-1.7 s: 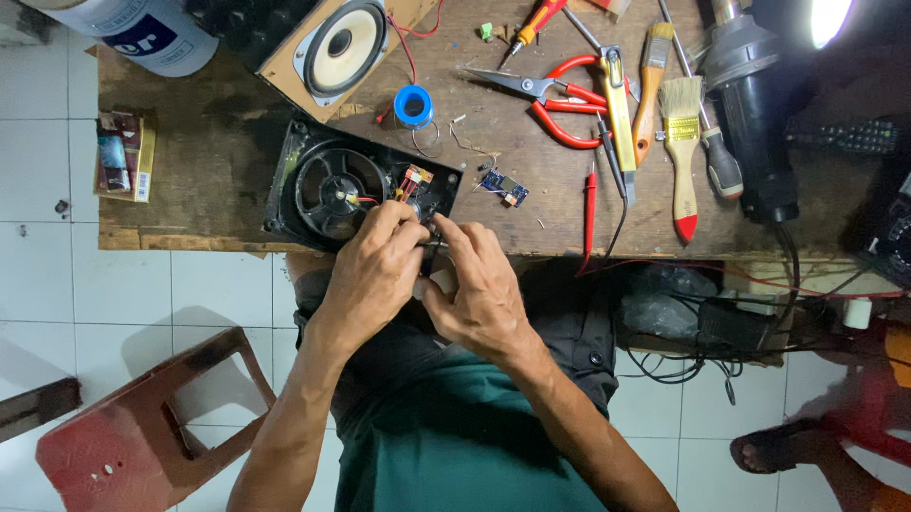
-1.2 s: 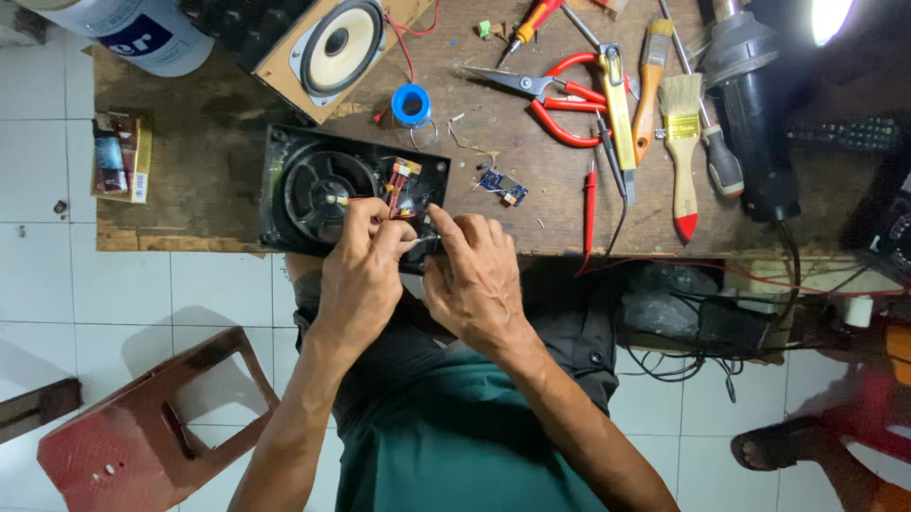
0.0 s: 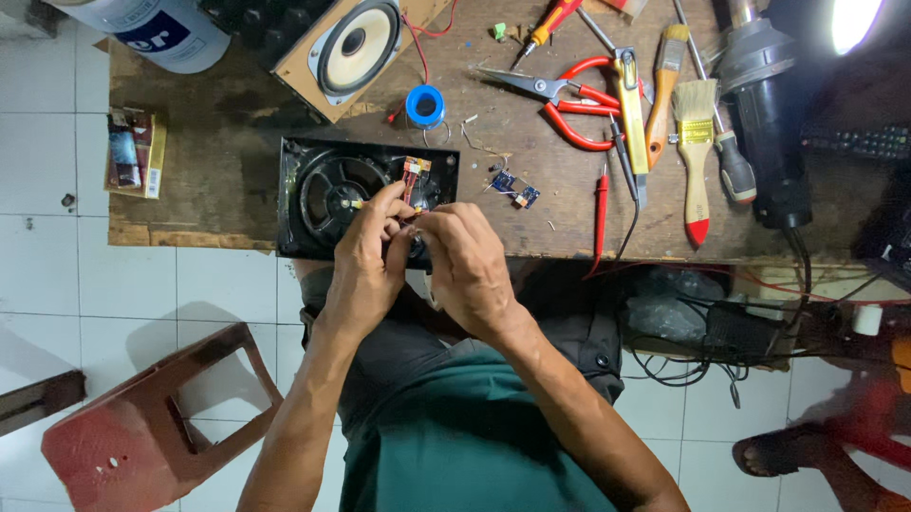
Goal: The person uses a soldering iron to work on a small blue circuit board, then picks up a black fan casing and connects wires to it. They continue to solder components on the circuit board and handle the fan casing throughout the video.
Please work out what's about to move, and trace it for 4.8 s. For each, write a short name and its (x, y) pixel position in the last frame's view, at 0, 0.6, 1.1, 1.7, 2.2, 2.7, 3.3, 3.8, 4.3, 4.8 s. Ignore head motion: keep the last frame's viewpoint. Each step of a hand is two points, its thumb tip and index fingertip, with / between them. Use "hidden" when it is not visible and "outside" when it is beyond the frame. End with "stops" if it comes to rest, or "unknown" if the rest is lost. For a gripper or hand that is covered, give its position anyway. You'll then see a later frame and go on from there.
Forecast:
black plastic fan casing: (367, 201) (378, 193) (377, 193) (378, 191) (380, 192) (385, 192) (385, 194) stops
short white cable: (416, 222) (478, 255) (433, 235) (446, 237) (443, 232) (447, 232) (446, 228) (447, 230) (450, 229) (457, 241)
left hand: (411, 228)/(402, 184) (413, 232)/(406, 179) (411, 226)/(410, 214) (431, 244)/(436, 247) (433, 228)/(437, 228) (437, 228)/(443, 223) (430, 230)/(441, 220) (443, 244)/(447, 231) (452, 232)/(446, 233) (445, 230)/(440, 234)
right hand: (424, 228)/(415, 229) (384, 227)/(368, 217) (447, 268)/(437, 263) (461, 233)/(453, 228) (446, 223)/(443, 219) (459, 226)/(451, 220) (458, 227)/(458, 198) (456, 232)/(473, 195) (462, 234)/(469, 199) (477, 258)/(481, 261)

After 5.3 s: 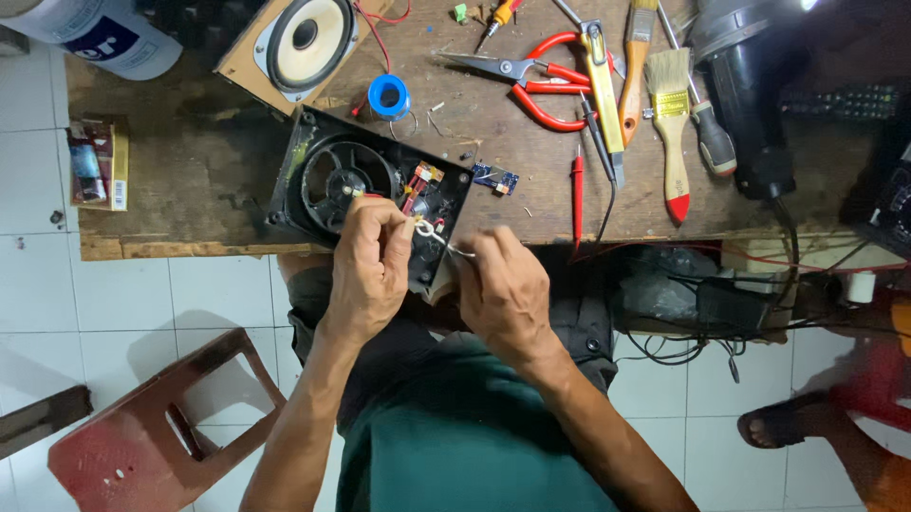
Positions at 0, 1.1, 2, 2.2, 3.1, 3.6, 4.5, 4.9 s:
black plastic fan casing: (369, 192) (370, 186) (370, 191) (366, 200) (367, 191) (355, 188) (361, 178) (360, 174)
short white cable: (430, 232) (417, 226) (436, 236) (430, 248) (439, 233) (453, 245) (447, 241) (436, 244)
left hand: (405, 219)/(400, 225) (417, 225)/(415, 242) (428, 244)/(434, 250) (418, 240)/(421, 243) (425, 248)/(421, 234) (437, 249)/(419, 223) (421, 250)/(427, 245) (424, 242)/(424, 246)
right hand: (458, 251)/(459, 247) (434, 236)/(418, 224) (437, 245)/(445, 221) (437, 243)/(444, 226) (472, 260)/(476, 248) (485, 264)/(484, 264) (450, 245)/(442, 206) (435, 258)/(437, 210)

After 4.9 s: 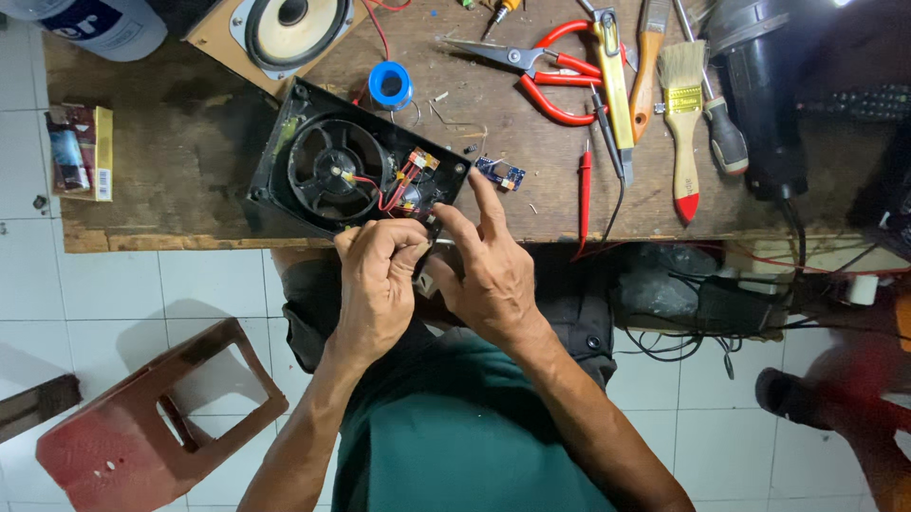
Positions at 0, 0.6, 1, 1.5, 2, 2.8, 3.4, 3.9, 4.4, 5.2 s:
black plastic fan casing: (360, 168) (352, 171) (347, 164) (351, 144) stops
short white cable: (438, 242) (421, 242) (377, 239) (440, 230) (460, 229) (466, 239) (470, 237) (473, 228) (476, 224) (482, 213)
small blue circuit board: (500, 172) (500, 172) (500, 172) (500, 172) (500, 172) (500, 172) (500, 172) (501, 177) (505, 187) (504, 194)
left hand: (426, 240)/(425, 243) (391, 229)/(396, 236) (309, 222)/(324, 225) (442, 243)/(441, 216) (451, 236)/(459, 225) (463, 237)/(466, 242) (467, 237)/(472, 236) (472, 231)/(473, 225) (474, 226)/(477, 219) (476, 212)/(479, 214)
right hand: (436, 254)/(439, 206) (409, 284)/(422, 212) (393, 281)/(416, 214) (454, 241)/(460, 182) (466, 232)/(469, 219) (476, 240)/(475, 233) (516, 193)/(506, 161) (525, 204)/(524, 171) (515, 195)/(504, 181) (520, 200)/(512, 197)

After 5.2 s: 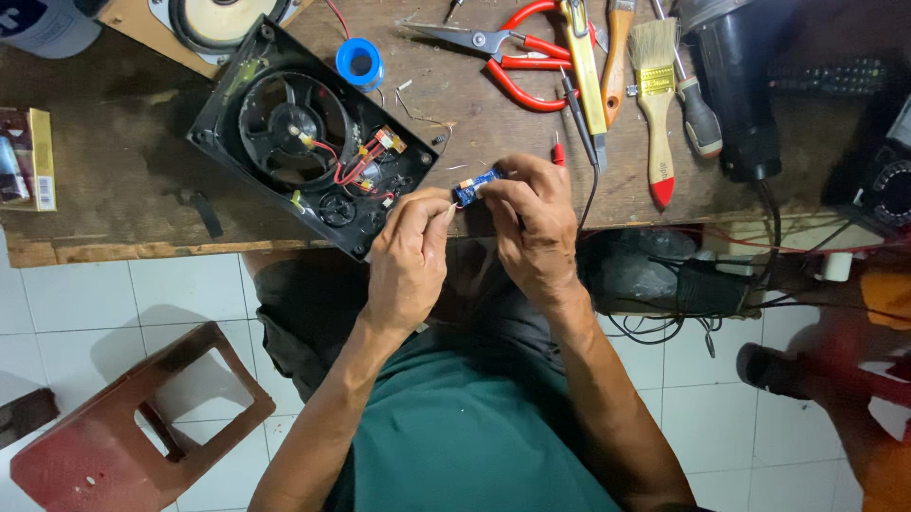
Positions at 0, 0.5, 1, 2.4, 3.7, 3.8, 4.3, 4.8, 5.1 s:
right hand: (492, 193)/(484, 189) (492, 190)/(484, 186) (508, 193)/(498, 168) outside (549, 278)/(558, 255) (548, 276)/(554, 254) (546, 276)/(552, 252) (536, 280)/(537, 257) (550, 282)/(554, 254)

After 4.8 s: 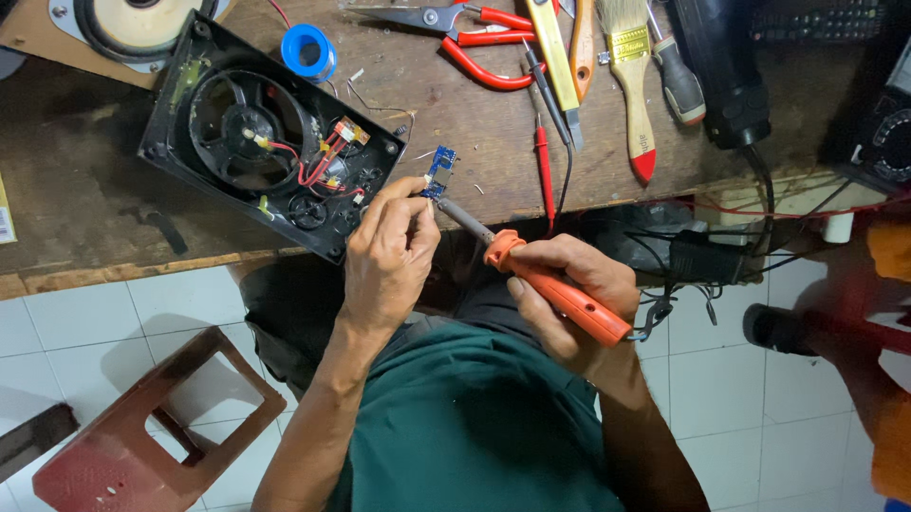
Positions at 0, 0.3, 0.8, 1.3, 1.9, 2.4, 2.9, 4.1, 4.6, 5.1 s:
orange soldering iron: (535, 269) (548, 270) (537, 268) (531, 257) (531, 260) (542, 248) (537, 245) (598, 229) stops
right hand: (510, 276)/(509, 251) (524, 278)/(525, 248) (517, 279)/(513, 248) (507, 265)/(502, 233) (513, 266)/(499, 235) (518, 247)/(521, 223) (514, 241)/(514, 220) (588, 229)/(596, 204) stops

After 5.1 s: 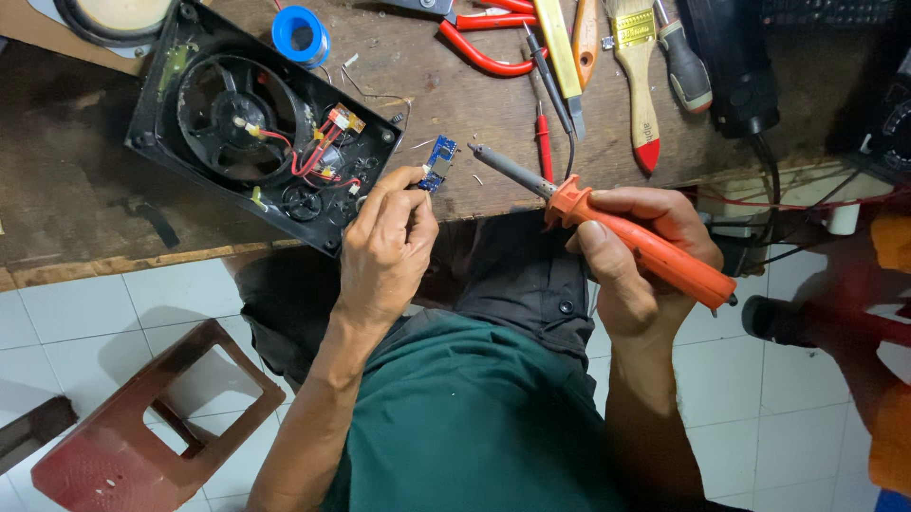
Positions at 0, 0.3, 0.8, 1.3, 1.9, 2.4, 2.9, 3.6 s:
small blue circuit board: (438, 162) (437, 162) (438, 161) (430, 170) (446, 180) stops
orange soldering iron: (604, 225) (601, 219) (534, 179) (454, 151) (470, 140) (473, 140) (472, 146) (494, 150)
left hand: (407, 204)/(422, 207) (411, 200)/(422, 203) (423, 196)/(427, 197) (409, 195)/(418, 189) (407, 190)/(414, 176) (409, 194)/(418, 181) (405, 197)/(405, 181) (408, 189)/(416, 178)
right hand: (592, 227)/(603, 199) (590, 226)/(606, 194) (500, 204)/(499, 176) (452, 177)/(433, 150) (444, 189)/(458, 135) (451, 180)/(459, 139) (456, 182)/(461, 146) (459, 189)/(479, 151)

